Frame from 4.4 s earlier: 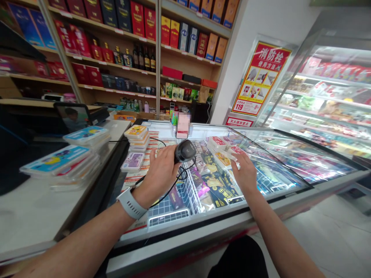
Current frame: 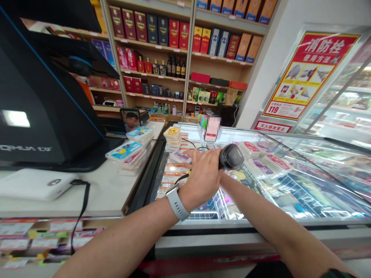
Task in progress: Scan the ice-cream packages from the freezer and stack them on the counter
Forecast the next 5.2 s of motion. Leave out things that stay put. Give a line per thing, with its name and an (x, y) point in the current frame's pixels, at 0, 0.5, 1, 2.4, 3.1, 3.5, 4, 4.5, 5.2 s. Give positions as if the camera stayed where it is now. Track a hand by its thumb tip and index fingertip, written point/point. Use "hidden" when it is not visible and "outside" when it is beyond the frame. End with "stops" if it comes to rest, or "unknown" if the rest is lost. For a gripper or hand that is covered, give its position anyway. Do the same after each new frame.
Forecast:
black handheld barcode scanner: (231, 158) (230, 158) (222, 152) (212, 148) (214, 149) (215, 149) (216, 149) stops
left hand: (220, 168)/(222, 150) (221, 169)/(224, 152) (214, 162)/(216, 147) (207, 157)/(207, 144) (208, 157)/(208, 144) (209, 158)/(208, 144) (210, 158)/(209, 144) stops

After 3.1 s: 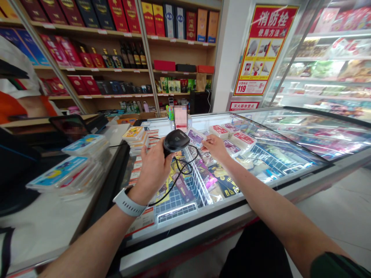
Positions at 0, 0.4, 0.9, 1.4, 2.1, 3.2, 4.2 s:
purple-label ice-cream package: (196, 138) (196, 138) (196, 138) (197, 138) (197, 137) (231, 145) (229, 144)
right hand: (201, 141)/(204, 142) (202, 141)/(204, 141) (202, 141)/(204, 141) (201, 141)/(204, 142) (200, 141)/(203, 142) (239, 153)/(236, 149) (219, 152)/(221, 156)

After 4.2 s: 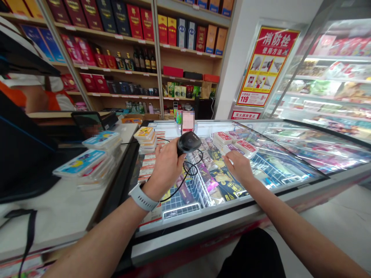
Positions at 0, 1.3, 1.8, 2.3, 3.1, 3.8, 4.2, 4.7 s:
yellow-label ice-cream package: (144, 133) hidden hidden hidden (207, 142) stops

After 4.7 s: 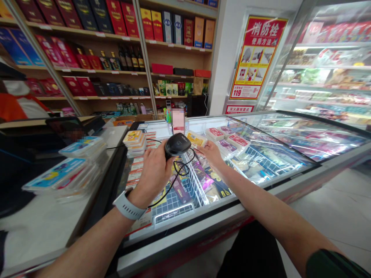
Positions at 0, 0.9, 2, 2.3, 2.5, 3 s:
yellow-label ice-cream package: (195, 140) (198, 137) (228, 143) stops
right hand: (196, 146)/(200, 144) (204, 141)/(206, 140) (239, 152)/(232, 145) (232, 153)/(225, 144) (214, 157)/(207, 151) (202, 148)/(200, 142)

